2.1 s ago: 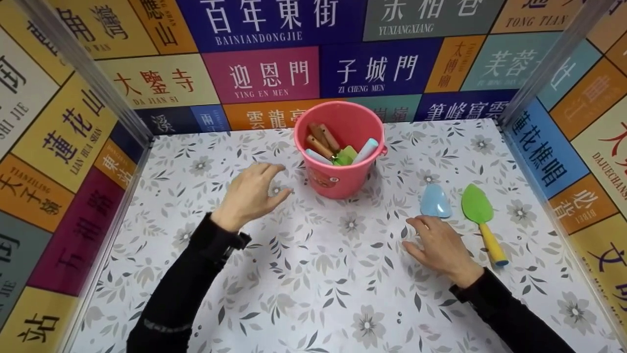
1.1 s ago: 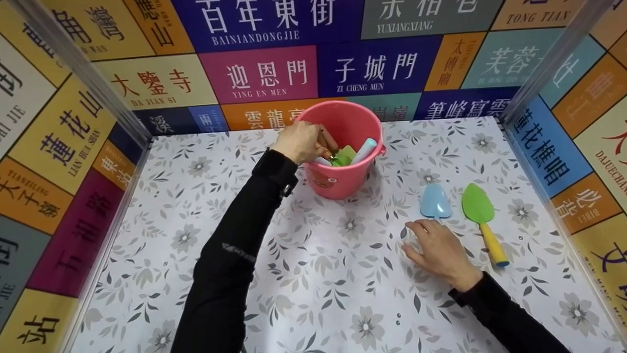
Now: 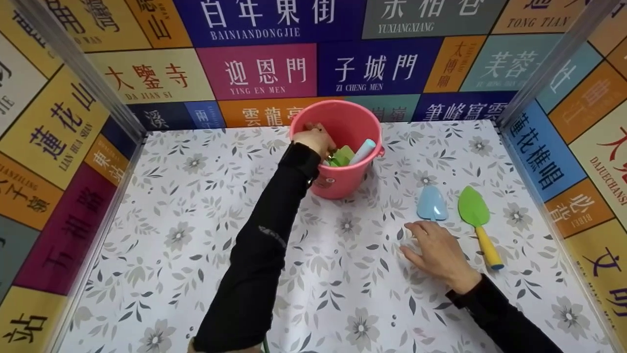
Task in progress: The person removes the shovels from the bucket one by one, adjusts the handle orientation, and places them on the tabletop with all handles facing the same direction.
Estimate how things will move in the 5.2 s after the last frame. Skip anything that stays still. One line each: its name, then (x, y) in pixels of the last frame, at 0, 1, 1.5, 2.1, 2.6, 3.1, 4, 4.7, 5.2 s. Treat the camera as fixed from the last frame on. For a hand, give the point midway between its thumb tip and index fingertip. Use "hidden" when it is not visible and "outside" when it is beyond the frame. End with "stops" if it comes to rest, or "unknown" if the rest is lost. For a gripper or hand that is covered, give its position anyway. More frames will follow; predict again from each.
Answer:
light blue shovel with pale handle: hidden hidden hidden hidden hidden hidden hidden (313, 134) (278, 140)
green shovel with wooden handle: hidden hidden (335, 157) (328, 153) (323, 149) (335, 159) hidden (340, 161) (340, 161)
left hand: (335, 140) (336, 146) (336, 142) (335, 139) (322, 129) (336, 138) (337, 147) (309, 124) (254, 144)

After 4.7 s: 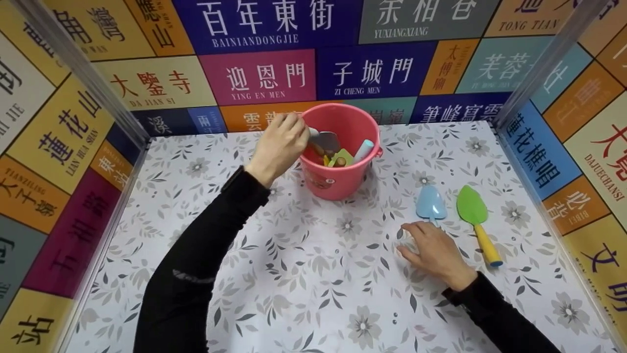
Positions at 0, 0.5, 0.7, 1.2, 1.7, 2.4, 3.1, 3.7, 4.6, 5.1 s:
light blue shovel with pale handle: (312, 135) (278, 142) (269, 149) (267, 192) (278, 205) (318, 201) (346, 210) (349, 212) (342, 225) (342, 226)
left hand: (308, 126) (255, 146) (245, 163) (254, 211) (271, 225) (312, 224) (339, 231) (336, 226) (325, 217) (323, 221)
right hand: (407, 233) (407, 230) (408, 230) (411, 228) (405, 222) (356, 211) (344, 210) (349, 215) (354, 229) (354, 229)

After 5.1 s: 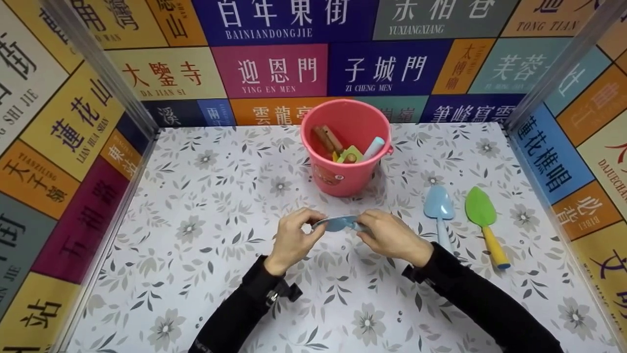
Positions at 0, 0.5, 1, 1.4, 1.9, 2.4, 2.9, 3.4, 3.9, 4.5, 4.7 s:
light blue shovel with pale handle: (351, 223) (350, 223) (351, 227) (352, 227) (352, 228) (373, 221) (408, 214) (426, 202) (406, 207) (396, 216) (397, 216)
left hand: (332, 217) (326, 214) (327, 216) (329, 217) (329, 216) (313, 226) (279, 229) (267, 228) stops
right hand: (362, 226) (362, 221) (364, 222) (364, 225) (365, 224) (387, 221) (420, 216) (431, 204) (410, 211) (401, 218) (400, 218)

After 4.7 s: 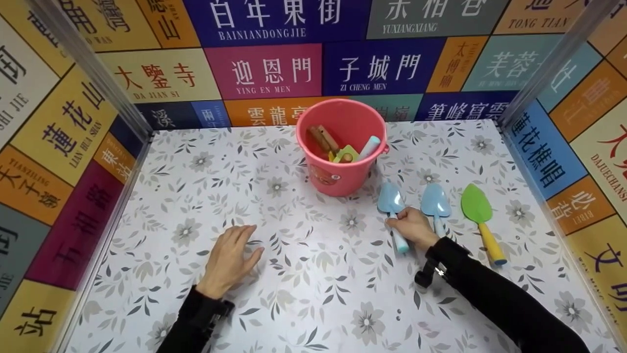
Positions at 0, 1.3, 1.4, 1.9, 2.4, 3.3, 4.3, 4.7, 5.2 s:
left hand: (266, 233) (266, 237) (266, 237) (267, 236) (273, 233) (294, 180) (357, 148) (355, 147) (348, 143)
right hand: (397, 216) (398, 216) (399, 215) (413, 209) (423, 220) (428, 223) stops

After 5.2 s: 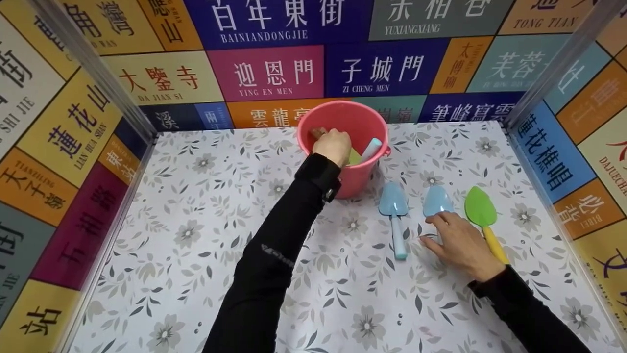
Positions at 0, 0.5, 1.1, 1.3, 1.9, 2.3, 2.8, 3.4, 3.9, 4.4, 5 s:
green shovel with wooden handle: hidden hidden (332, 157) (326, 153) (297, 163) (290, 181) (312, 198) (341, 210) (347, 213) stops
left hand: (349, 146) (345, 143) (338, 141) (328, 140) (290, 164) (276, 187) (296, 210) (327, 224) (334, 227) (335, 224) (340, 220)
right hand: (430, 226) (430, 226) (432, 225) (432, 224) (433, 223) (431, 217) (405, 199) (381, 184) stops

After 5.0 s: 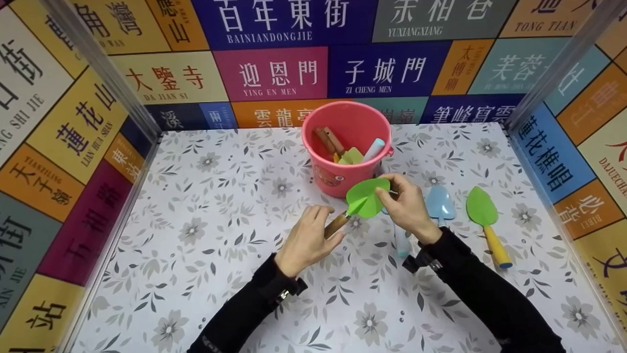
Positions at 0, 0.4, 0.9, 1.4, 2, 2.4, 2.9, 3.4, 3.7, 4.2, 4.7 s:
green shovel with wooden handle: (351, 212) (347, 214) (349, 214) (353, 216) (353, 225) (352, 230) stops
left hand: (344, 218) (346, 221) (348, 222) (353, 226) (358, 236) (360, 242) (362, 245) (362, 245) (362, 244) (352, 235) (331, 208)
right hand: (382, 181) (376, 184) (377, 184) (397, 180) (449, 205) (455, 213) (454, 218) (453, 219) (453, 218) (451, 219) (447, 221)

